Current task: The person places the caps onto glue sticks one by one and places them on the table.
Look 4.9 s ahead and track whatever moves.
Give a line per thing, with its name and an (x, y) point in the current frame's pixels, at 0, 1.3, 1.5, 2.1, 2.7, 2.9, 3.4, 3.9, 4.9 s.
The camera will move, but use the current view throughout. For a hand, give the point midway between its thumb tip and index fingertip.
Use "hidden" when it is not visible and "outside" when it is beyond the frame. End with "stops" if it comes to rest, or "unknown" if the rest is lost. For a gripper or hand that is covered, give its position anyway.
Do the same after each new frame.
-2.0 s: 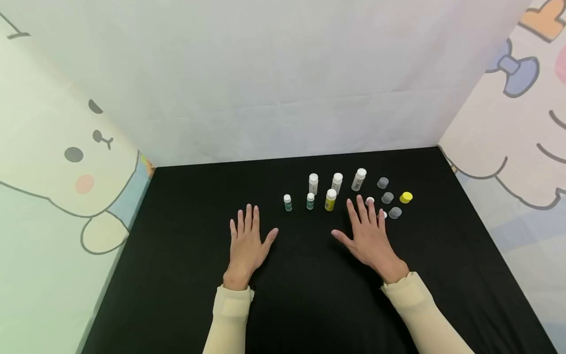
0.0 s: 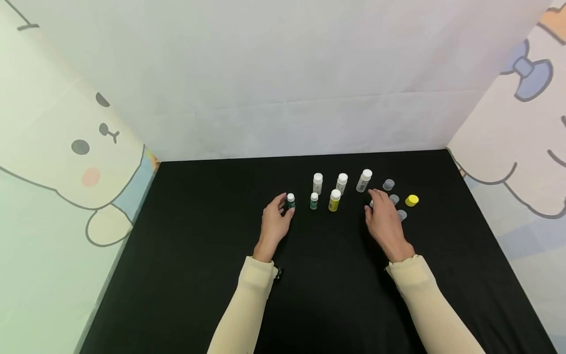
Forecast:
green and white glue stick: (291, 202) (291, 202) (291, 202) (290, 207) (294, 214) (297, 217) (299, 222) (301, 224) (300, 227)
small white cap: (371, 205) (372, 202) (372, 203) (363, 204) (349, 206) (343, 207) (329, 211) (323, 212) (311, 216)
left hand: (289, 201) (294, 201) (293, 201) (294, 207) (298, 215) (301, 217) (305, 223) (306, 224) (307, 227)
right hand: (372, 199) (377, 202) (377, 203) (369, 202) (354, 206) (348, 206) (334, 210) (327, 212) (314, 217)

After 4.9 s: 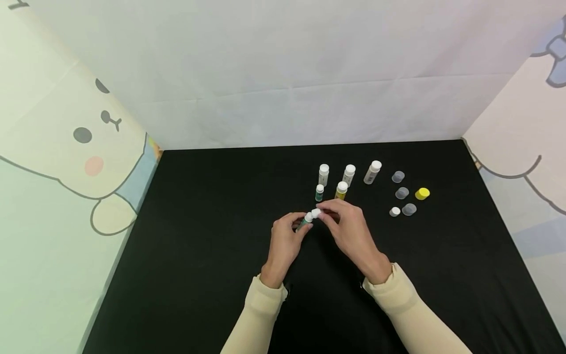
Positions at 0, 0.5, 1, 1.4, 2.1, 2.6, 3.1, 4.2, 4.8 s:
green and white glue stick: (304, 222) (306, 224) (305, 225) (305, 226) (304, 228) (302, 230) (298, 227) (272, 218) (263, 213)
small white cap: (316, 212) (314, 216) (314, 217) (313, 218) (311, 222) (309, 225) (304, 221) (278, 209) (268, 203)
left hand: (312, 222) (312, 224) (312, 225) (313, 226) (313, 228) (311, 229) (306, 226) (278, 214) (265, 209)
right hand: (319, 213) (315, 215) (316, 217) (314, 218) (312, 221) (310, 224) (304, 220) (276, 207) (266, 200)

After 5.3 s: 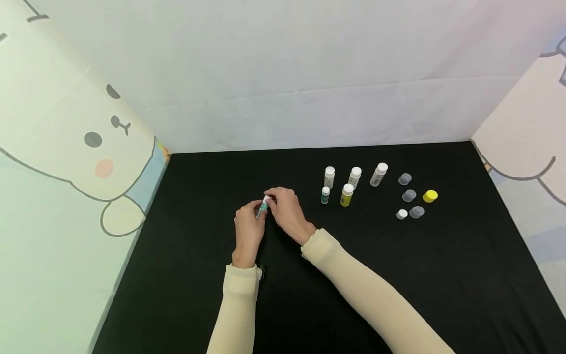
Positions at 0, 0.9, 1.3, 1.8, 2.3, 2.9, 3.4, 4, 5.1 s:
green and white glue stick: (263, 208) (254, 201) (253, 202) (253, 204) (255, 204) (256, 205) (255, 211) stops
small white cap: (266, 200) (257, 193) (255, 196) stops
left hand: (263, 206) (253, 200) (252, 205) (252, 206) (253, 209) (259, 203) (269, 204) (280, 202) (298, 203)
right hand: (264, 197) (254, 193) (251, 195) (252, 196) (254, 195) (265, 196) (280, 204) (302, 210) (341, 212)

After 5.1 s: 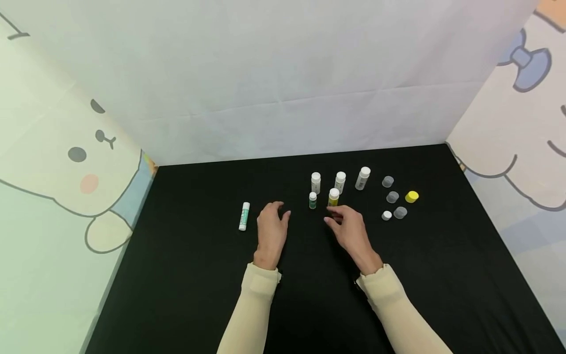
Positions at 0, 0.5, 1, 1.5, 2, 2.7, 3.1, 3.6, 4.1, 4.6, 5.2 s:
green and white glue stick: (312, 201) (312, 201) (312, 201) (312, 201) (312, 201) (313, 199) (311, 200) (308, 201) (306, 206) (303, 210) (301, 216)
small white cap: (386, 215) (386, 215) (386, 215) (386, 215) (386, 215) (384, 215) (385, 216) (383, 214) (376, 212) (367, 211) (351, 212)
left hand: (287, 208) (294, 208) (300, 208) (306, 205) (311, 203) (316, 199) (316, 202) (312, 202) (310, 206) (309, 213) (307, 220)
right hand: (328, 215) (347, 212) (364, 209) (378, 210) (385, 211) (388, 215) (388, 215) (387, 212) (382, 210) (373, 209) (357, 210)

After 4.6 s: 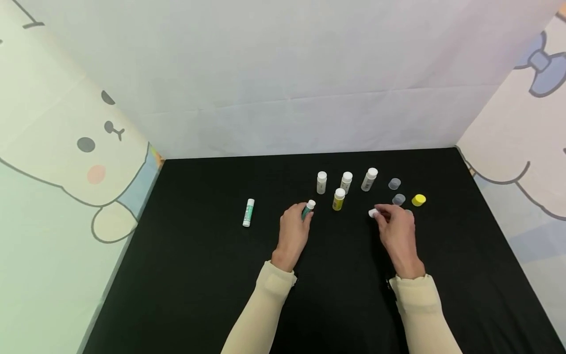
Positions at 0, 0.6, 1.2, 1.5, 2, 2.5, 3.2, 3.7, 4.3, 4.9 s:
green and white glue stick: (308, 209) (305, 215) (299, 218) (296, 219) (292, 222) (289, 226) stops
small white cap: (372, 212) (357, 213) (340, 212) (332, 211) (319, 211) (307, 214) (295, 218) stops
left hand: (313, 212) (311, 219) (306, 222) (303, 224) (297, 225) (293, 230) stops
right hand: (379, 211) (362, 212) (344, 211) (335, 210) (321, 211) (310, 214) (298, 218) (295, 219) stops

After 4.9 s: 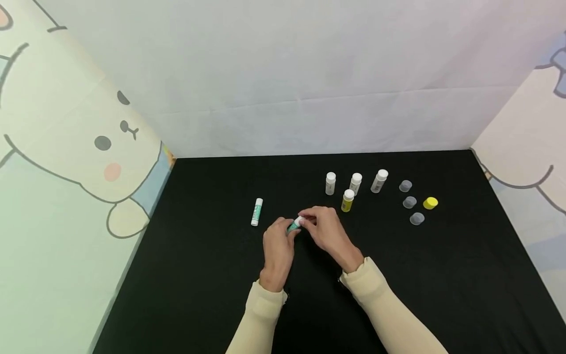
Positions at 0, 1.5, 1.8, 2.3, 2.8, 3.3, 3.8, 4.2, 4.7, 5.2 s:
green and white glue stick: (294, 226) (283, 220) (281, 219) (277, 216) (274, 213) (270, 214) stops
small white cap: (300, 221) (287, 210) (285, 208) (280, 206) (276, 203) (273, 204) stops
left hand: (299, 229) (284, 221) (281, 220) (276, 218) (272, 217) (269, 219) stops
right hand: (300, 220) (287, 209) (284, 207) (279, 205) (275, 203) (270, 205) stops

